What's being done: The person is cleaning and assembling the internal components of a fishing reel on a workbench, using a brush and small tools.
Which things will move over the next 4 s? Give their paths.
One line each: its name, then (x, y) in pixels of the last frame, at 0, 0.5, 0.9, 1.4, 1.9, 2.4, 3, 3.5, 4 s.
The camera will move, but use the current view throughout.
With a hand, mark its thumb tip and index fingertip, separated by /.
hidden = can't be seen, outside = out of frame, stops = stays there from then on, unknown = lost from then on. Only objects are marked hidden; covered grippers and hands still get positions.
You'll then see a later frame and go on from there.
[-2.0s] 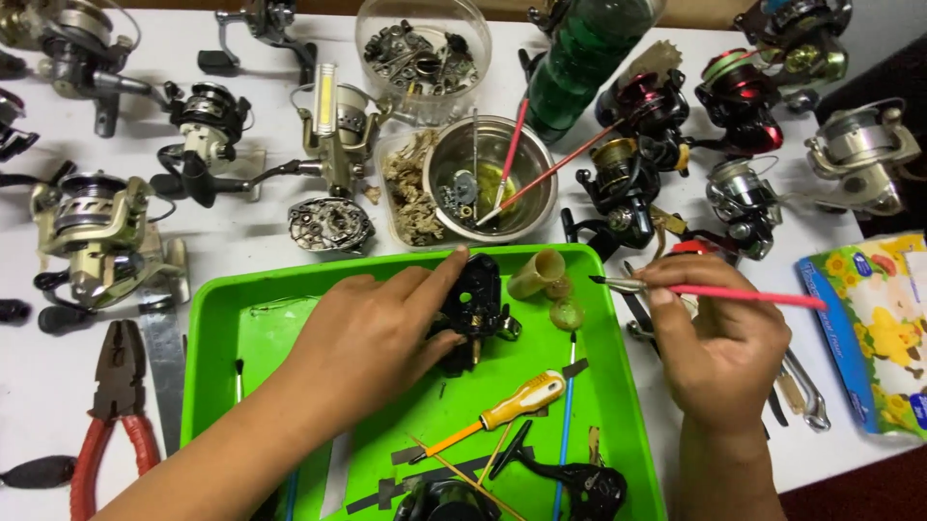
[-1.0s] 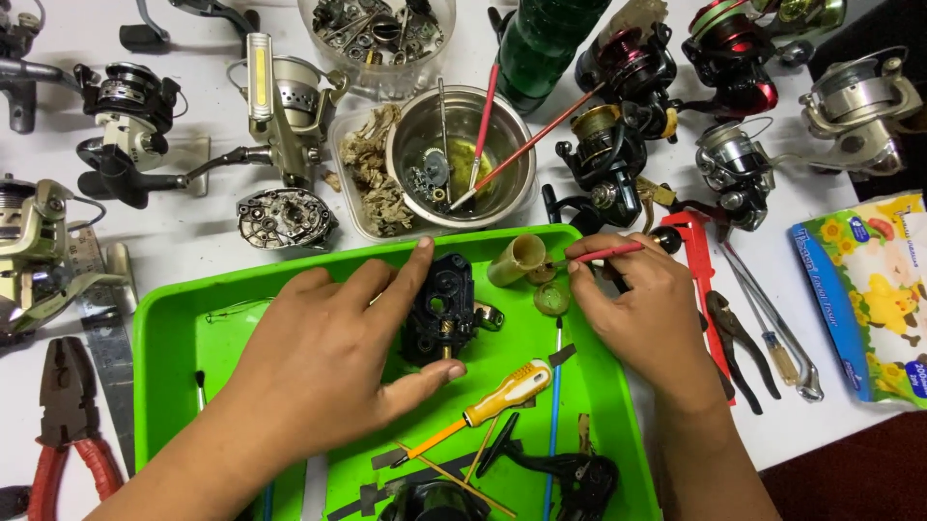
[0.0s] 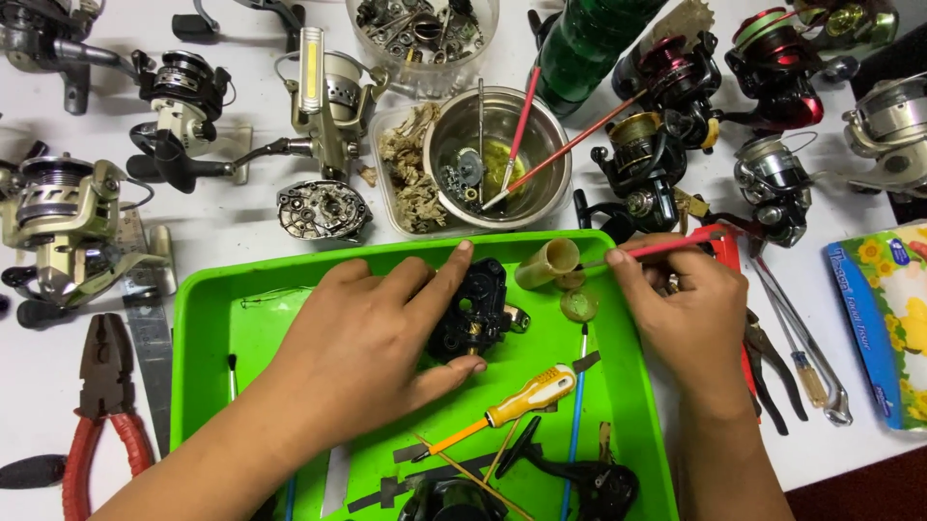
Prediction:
pink-handled paintbrush: (649, 250) (652, 332) (579, 350) (573, 353) (570, 359) (583, 357) (570, 358) (722, 334) (641, 276)
left hand: (477, 365)/(466, 246) (478, 367)/(470, 249) (481, 372)/(468, 248) (479, 369)/(470, 248) (485, 382)/(471, 248) (477, 373)/(471, 249) stops
right hand: (616, 256)/(623, 251) (593, 342)/(597, 333) (529, 349)/(529, 337) (530, 345)/(525, 344) (528, 348)/(521, 348) (538, 345)/(532, 341) (527, 343)/(519, 346) (648, 318)/(658, 311) (624, 282)/(613, 274)

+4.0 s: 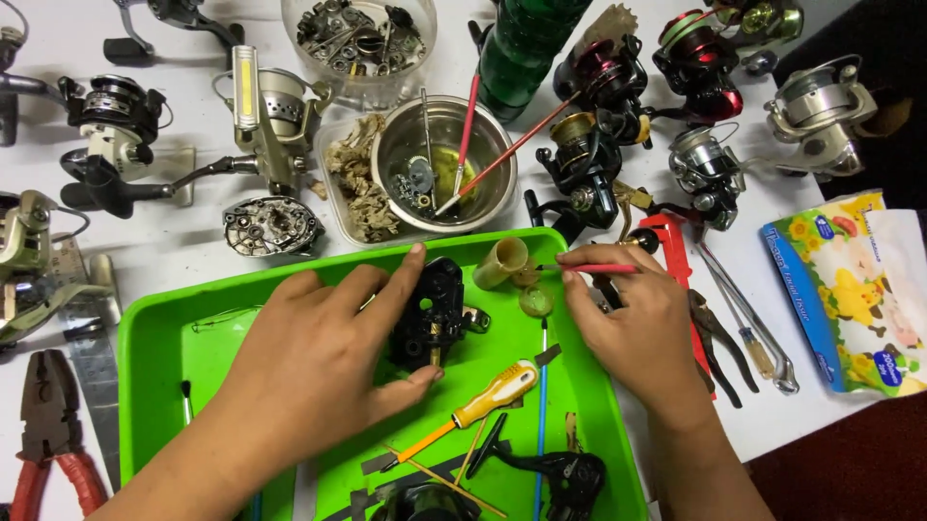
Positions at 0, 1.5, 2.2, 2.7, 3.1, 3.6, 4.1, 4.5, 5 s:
pink-handled paintbrush: (587, 268) (583, 337) (523, 350) (523, 348) (543, 352) (537, 353) stops
left hand: (434, 373)/(419, 249) (434, 378)/(423, 254) (437, 376)/(423, 252) (436, 374)/(422, 251) (452, 380)/(419, 250) (443, 376)/(421, 250) (451, 380)/(423, 250) (444, 373)/(423, 249) (453, 379)/(424, 249)
right hand: (572, 274)/(561, 268) (538, 350)/(549, 341) (481, 348)/(488, 341) (481, 345)/(491, 338) (501, 346)/(505, 340) (496, 346)/(497, 346) (486, 354)/(491, 347) (497, 350)/(498, 347) (492, 349)/(492, 345)

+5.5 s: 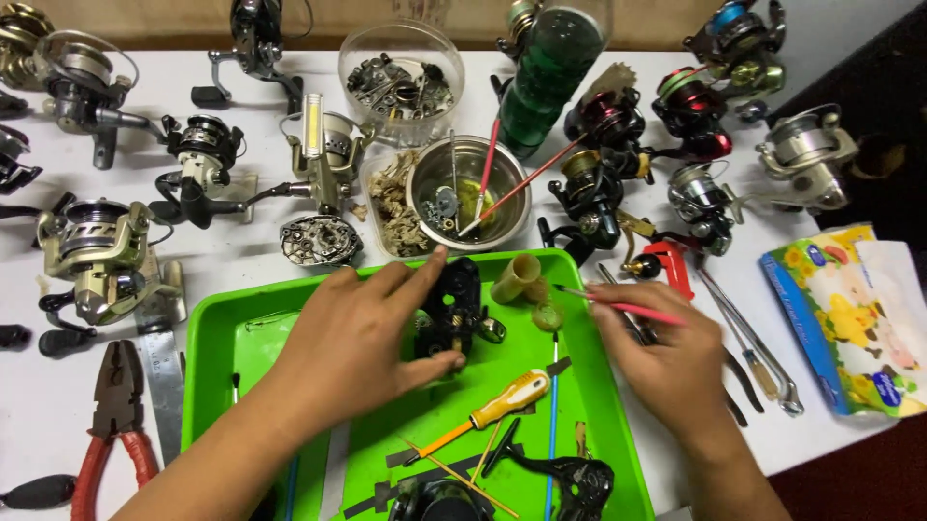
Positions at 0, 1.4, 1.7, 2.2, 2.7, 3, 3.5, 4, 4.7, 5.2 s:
pink-handled paintbrush: (620, 305) (561, 379) stops
black fishing reel body with brass shaft: (452, 304) (406, 226) (409, 230) (400, 253) (410, 276) (415, 281) (417, 286) (417, 294) (423, 307) (430, 315)
left hand: (461, 361)/(443, 247) (397, 262)/(373, 187) (403, 277)/(364, 193) (420, 310)/(390, 187) (423, 335)/(423, 223) (428, 343)/(429, 233) (426, 350)/(427, 243) (428, 361)/(433, 258) (428, 368)/(438, 274) (426, 373)/(443, 284)
right hand: (594, 309)/(591, 295) (460, 302)/(469, 271) (463, 270)/(454, 256) (466, 216)/(454, 209) (483, 262)/(482, 247) (478, 258)/(484, 290) (488, 245)/(492, 286) (486, 271)/(483, 288) (504, 299)/(510, 283) (502, 295)/(509, 316)

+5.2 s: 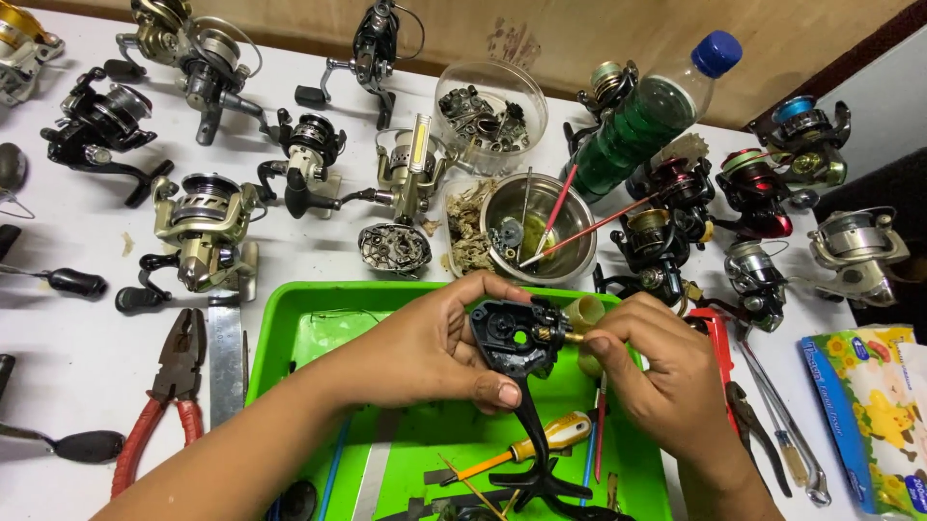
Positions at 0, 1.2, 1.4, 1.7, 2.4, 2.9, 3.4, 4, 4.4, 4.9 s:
pink-handled paintbrush: (601, 427) (601, 427) (601, 427) (601, 427) (601, 427) (664, 358) (625, 332) (673, 320) (678, 330) (630, 333)
right hand: (593, 336)/(589, 357) (584, 337)/(577, 332) (606, 344)/(607, 316) (679, 397)/(673, 380) (622, 412)/(618, 421) (645, 360)/(637, 350) (616, 341)/(609, 327) (649, 329)/(654, 317) (658, 336)/(657, 321) (616, 337)/(616, 325)

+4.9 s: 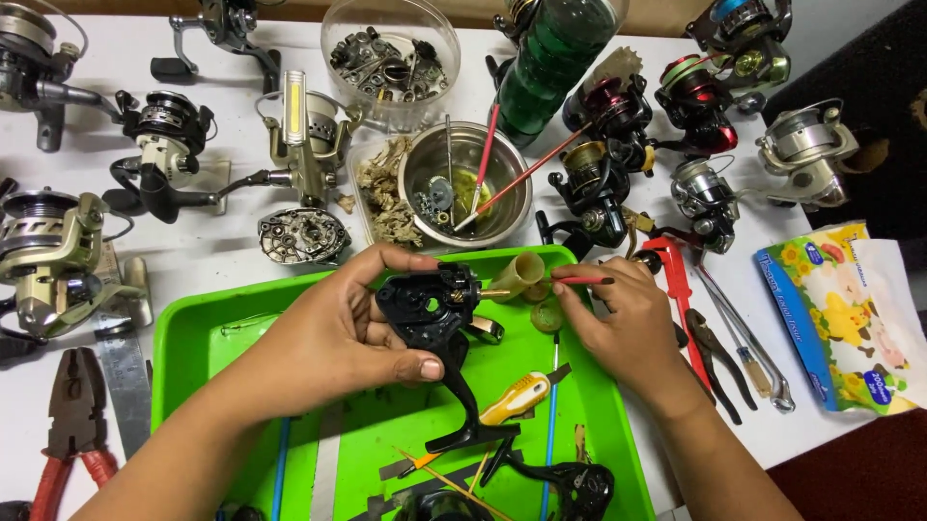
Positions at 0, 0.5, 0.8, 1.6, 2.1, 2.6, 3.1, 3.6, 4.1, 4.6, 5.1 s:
pink-handled paintbrush: (577, 281) (604, 257) (631, 257) (533, 330) (509, 365) (502, 382) (493, 401) (502, 387) (498, 403) (519, 368) (507, 387)
right hand: (559, 290)/(557, 277) (573, 274)/(581, 278) (606, 269)/(606, 262) (494, 320)/(504, 310) (478, 347)/(486, 339) (479, 362)/(480, 352) (476, 377)/(470, 366) (481, 360)/(483, 357) (477, 381)/(477, 370) (490, 343)/(494, 340) (481, 362)/(489, 362)

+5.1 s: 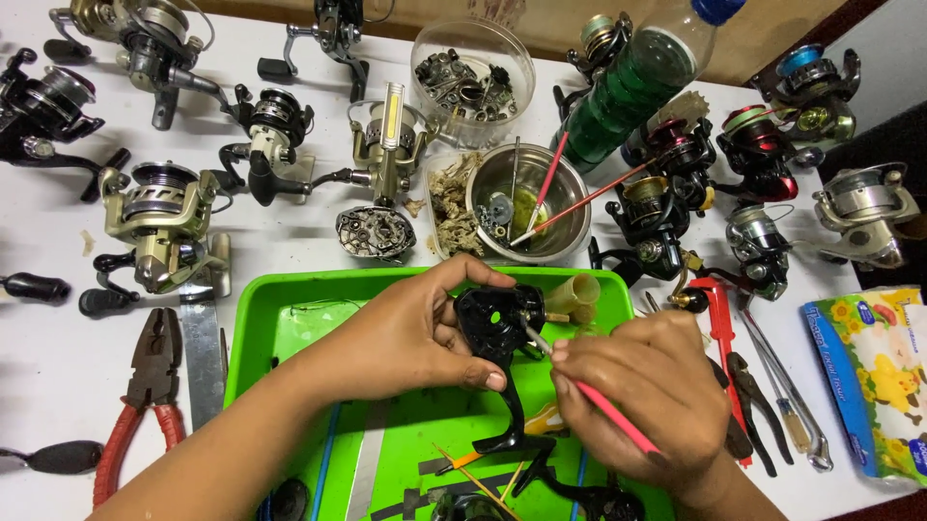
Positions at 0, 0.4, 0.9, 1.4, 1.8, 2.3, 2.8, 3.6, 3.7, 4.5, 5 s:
pink-handled paintbrush: (588, 391) (728, 415) (645, 410) (608, 419) stops
right hand: (555, 366)/(561, 368) (684, 384)/(684, 387) (630, 403)/(628, 388) (651, 401)/(632, 375) (575, 329)/(579, 317) (576, 330)/(565, 326) (574, 329)/(569, 334) (575, 331)/(572, 342) (570, 333)/(564, 324) (579, 336)/(588, 329) (561, 327)/(561, 321)

